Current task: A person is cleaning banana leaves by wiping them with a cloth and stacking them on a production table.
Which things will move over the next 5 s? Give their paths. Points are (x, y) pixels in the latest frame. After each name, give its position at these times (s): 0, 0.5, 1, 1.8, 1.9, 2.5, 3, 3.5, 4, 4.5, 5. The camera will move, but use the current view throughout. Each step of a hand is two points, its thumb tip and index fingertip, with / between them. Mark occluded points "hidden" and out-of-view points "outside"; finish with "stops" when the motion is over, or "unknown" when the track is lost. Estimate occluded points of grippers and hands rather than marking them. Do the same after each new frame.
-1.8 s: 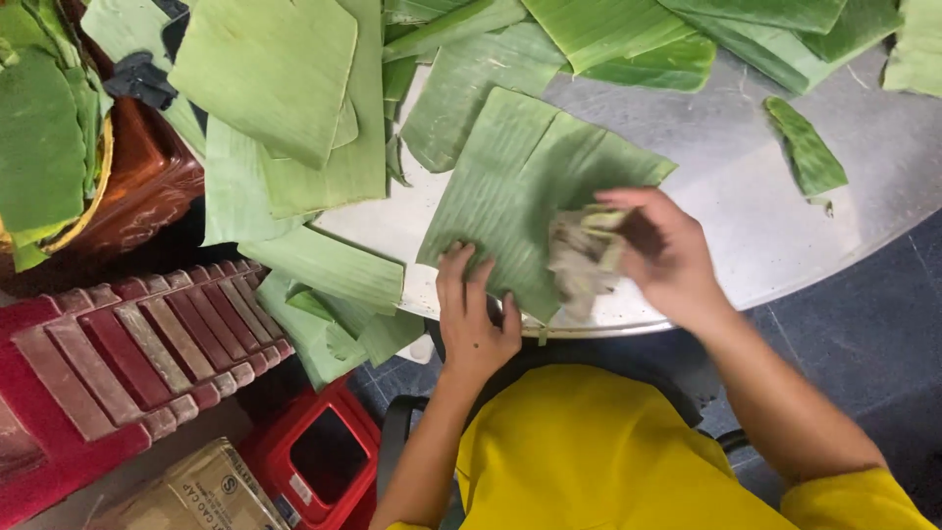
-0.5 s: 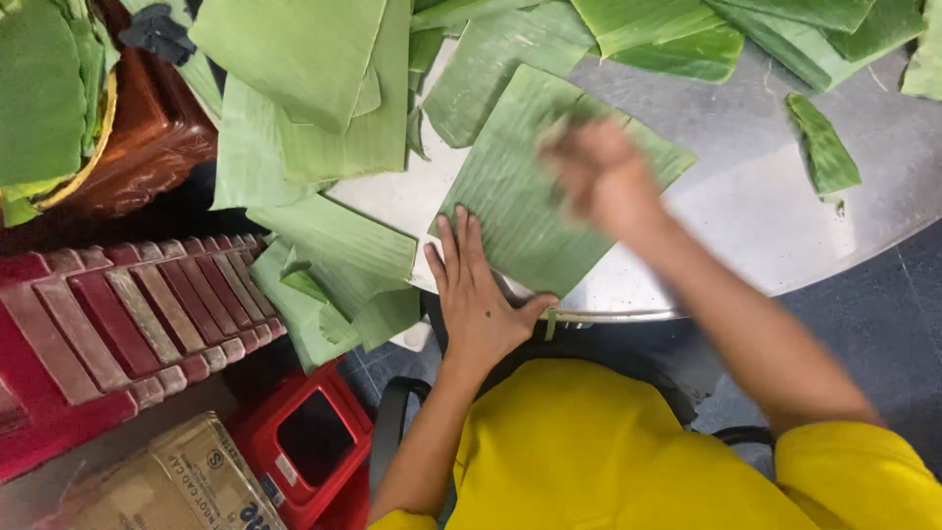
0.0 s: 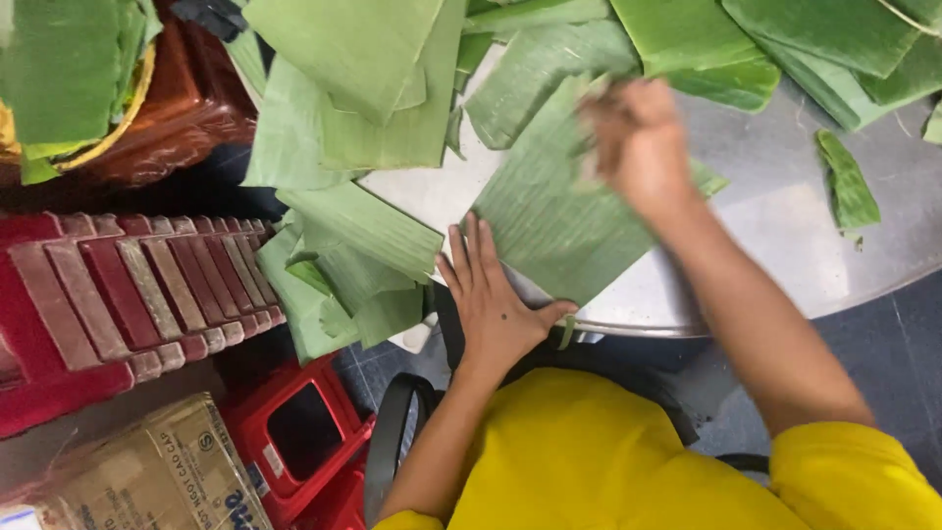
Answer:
crumpled grey wiping cloth: (596, 132) (501, 272) (497, 248) (773, 238) (798, 218) (781, 223) (714, 177) (669, 157) (661, 95) (725, 137) (742, 155)
square banana leaf piece with split edge: (581, 199) (602, 185) (614, 190) (620, 215) (633, 266) (624, 194) (613, 192) (604, 191) (603, 200) (630, 210) (626, 211)
left hand: (578, 301)/(481, 222) (529, 291)/(467, 226) (477, 237)/(476, 233) (609, 336)/(615, 276) (598, 347)/(624, 321) (555, 294)/(536, 274) (565, 300)/(572, 289) (556, 267)/(553, 266) (546, 265)/(545, 262) (554, 260)/(525, 218) (554, 234)/(543, 201)
right hand: (594, 107)/(592, 118) (498, 246)/(489, 251) (517, 252)/(506, 260) (793, 253)/(768, 238) (787, 229)/(799, 204) (760, 249)/(774, 235) (712, 187)/(720, 201) (633, 171)/(626, 159) (700, 100)/(679, 123) (721, 165)/(736, 127) (699, 167)/(697, 143)

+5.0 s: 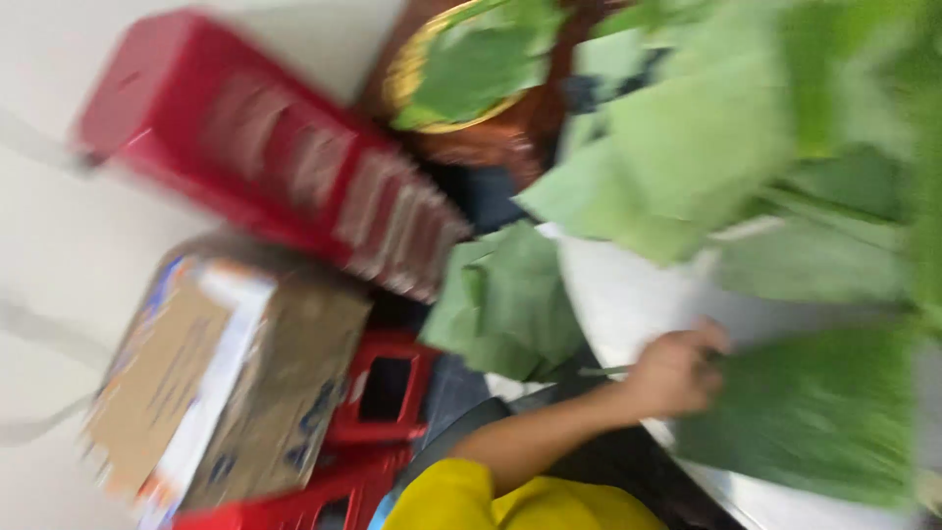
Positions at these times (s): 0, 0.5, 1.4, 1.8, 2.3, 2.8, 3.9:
crumpled grey wiping cloth: outside outside outside outside outside (785, 469) outside
square banana leaf piece with split edge: (802, 412) outside (713, 32) stops
square banana leaf piece with speckles: hidden hidden outside outside (871, 455) (919, 477) (911, 464)
left hand: (716, 382)/(726, 351) (678, 58)/(744, 53) outside outside (803, 342)/(821, 354) (759, 503)/(778, 500) (788, 473)/(788, 471)
right hand: (909, 440)/(920, 416) outside outside outside outside (782, 496)/(779, 476) outside

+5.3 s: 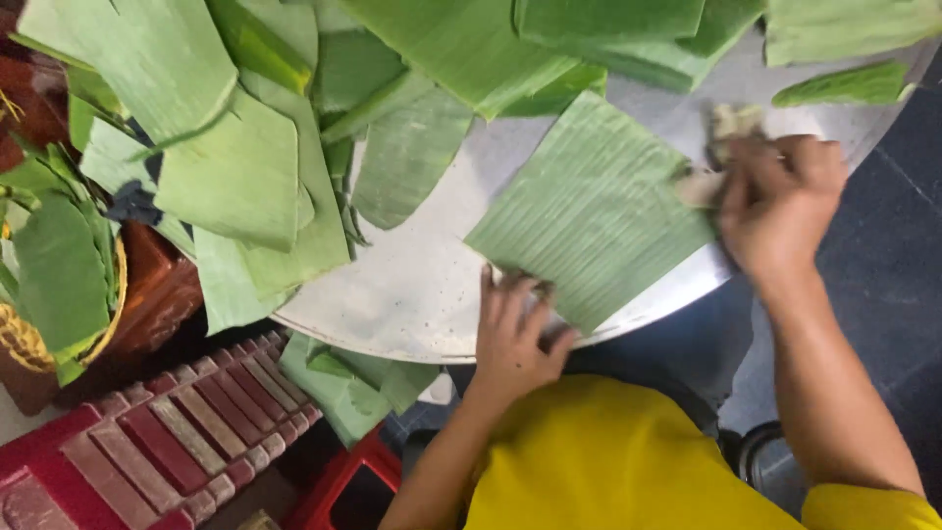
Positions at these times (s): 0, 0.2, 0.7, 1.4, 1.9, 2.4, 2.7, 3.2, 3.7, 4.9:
crumpled grey wiping cloth: (724, 155) (742, 145) (743, 148) (486, 285) (471, 258) (521, 197) (483, 184) (572, 181) (647, 216) (685, 157)
square banana leaf piece with speckles: (589, 211) (596, 208) (517, 202) (523, 190) (518, 199) (516, 245) (522, 235) (518, 233) (521, 233) (509, 201)
left hand: (570, 321)/(554, 300) (576, 320)/(580, 319) (457, 281)/(414, 268) (513, 335)/(517, 327) (501, 316)/(504, 315) (481, 314)/(475, 306) (478, 314)/(476, 314) (477, 314)/(476, 312) (477, 316)/(479, 308) (519, 343)/(517, 347)
right hand: (746, 173)/(724, 142) (789, 152)/(786, 136) (746, 156)/(748, 138) (522, 261)/(513, 253) (495, 255)/(482, 248) (538, 223)/(520, 203) (500, 205)/(508, 213) (568, 217)/(561, 210) (655, 240)/(650, 236) (464, 276)/(434, 255)

